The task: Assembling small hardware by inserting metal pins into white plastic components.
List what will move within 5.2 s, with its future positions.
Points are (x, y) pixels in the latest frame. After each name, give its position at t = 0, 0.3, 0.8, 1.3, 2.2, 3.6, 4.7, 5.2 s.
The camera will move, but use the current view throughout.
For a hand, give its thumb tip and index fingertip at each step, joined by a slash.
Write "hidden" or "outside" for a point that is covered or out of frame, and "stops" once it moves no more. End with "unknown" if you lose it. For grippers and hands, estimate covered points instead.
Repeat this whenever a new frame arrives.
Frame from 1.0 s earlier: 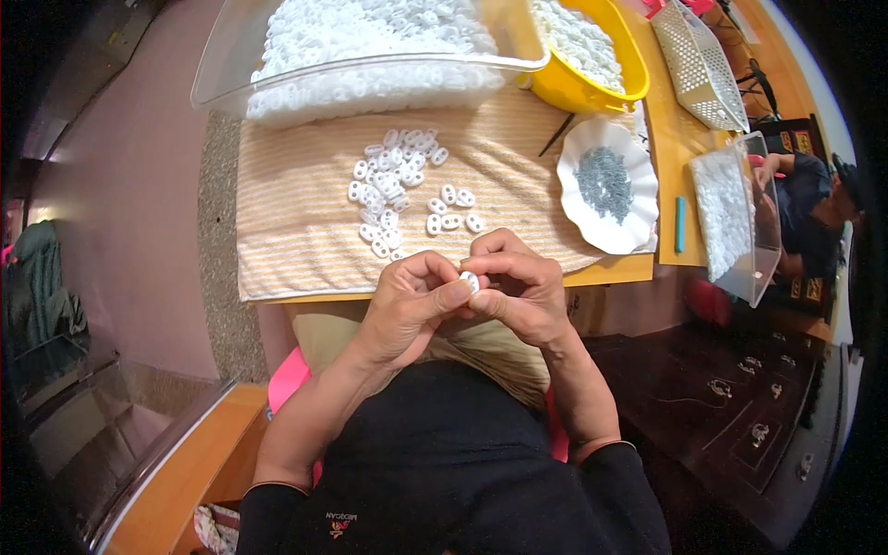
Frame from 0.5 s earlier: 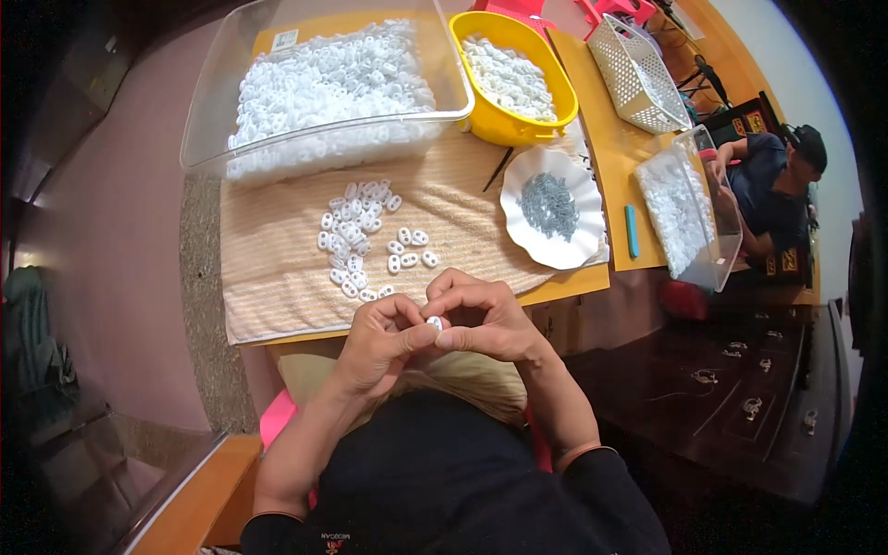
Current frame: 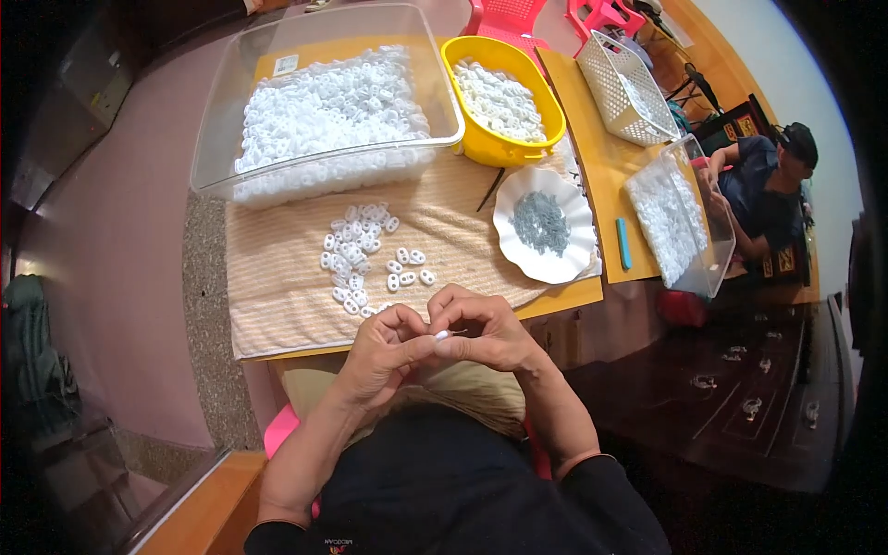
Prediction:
white oval plastic component: (441, 336) (501, 210) hidden hidden hidden hidden hidden hidden
small white plastic insert: hidden hidden hidden hidden hidden (362, 280) (391, 293) (402, 296)
left hand: (429, 341)/(422, 330) (421, 324)/(417, 323) (383, 297)/(380, 299) (329, 279)/(326, 280) (316, 273)/(313, 275) (355, 282)/(366, 279) (385, 298)/(386, 289) (394, 301)/(396, 291)
right hand: (440, 347)/(436, 333) (500, 217)/(500, 211) (440, 272)/(441, 260) (415, 298)/(409, 285) (388, 288)/(385, 277) (375, 288)/(370, 276) (478, 272)/(475, 262) (479, 275)/(475, 266)

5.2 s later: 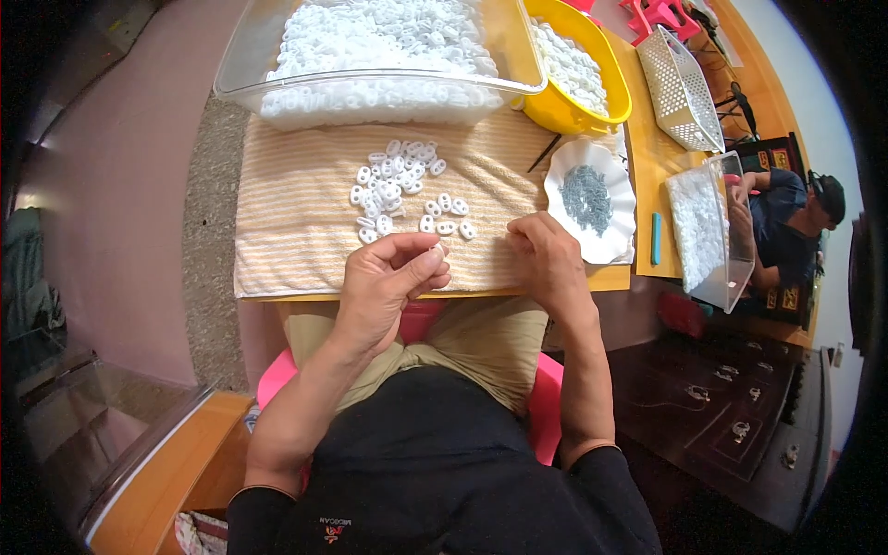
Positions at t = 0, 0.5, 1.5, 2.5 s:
left hand: (433, 253)/(435, 241) (440, 263)/(443, 249) stops
right hand: (520, 240)/(518, 229) (470, 264)/(471, 255) (461, 262)/(459, 256) (464, 263)/(459, 259)

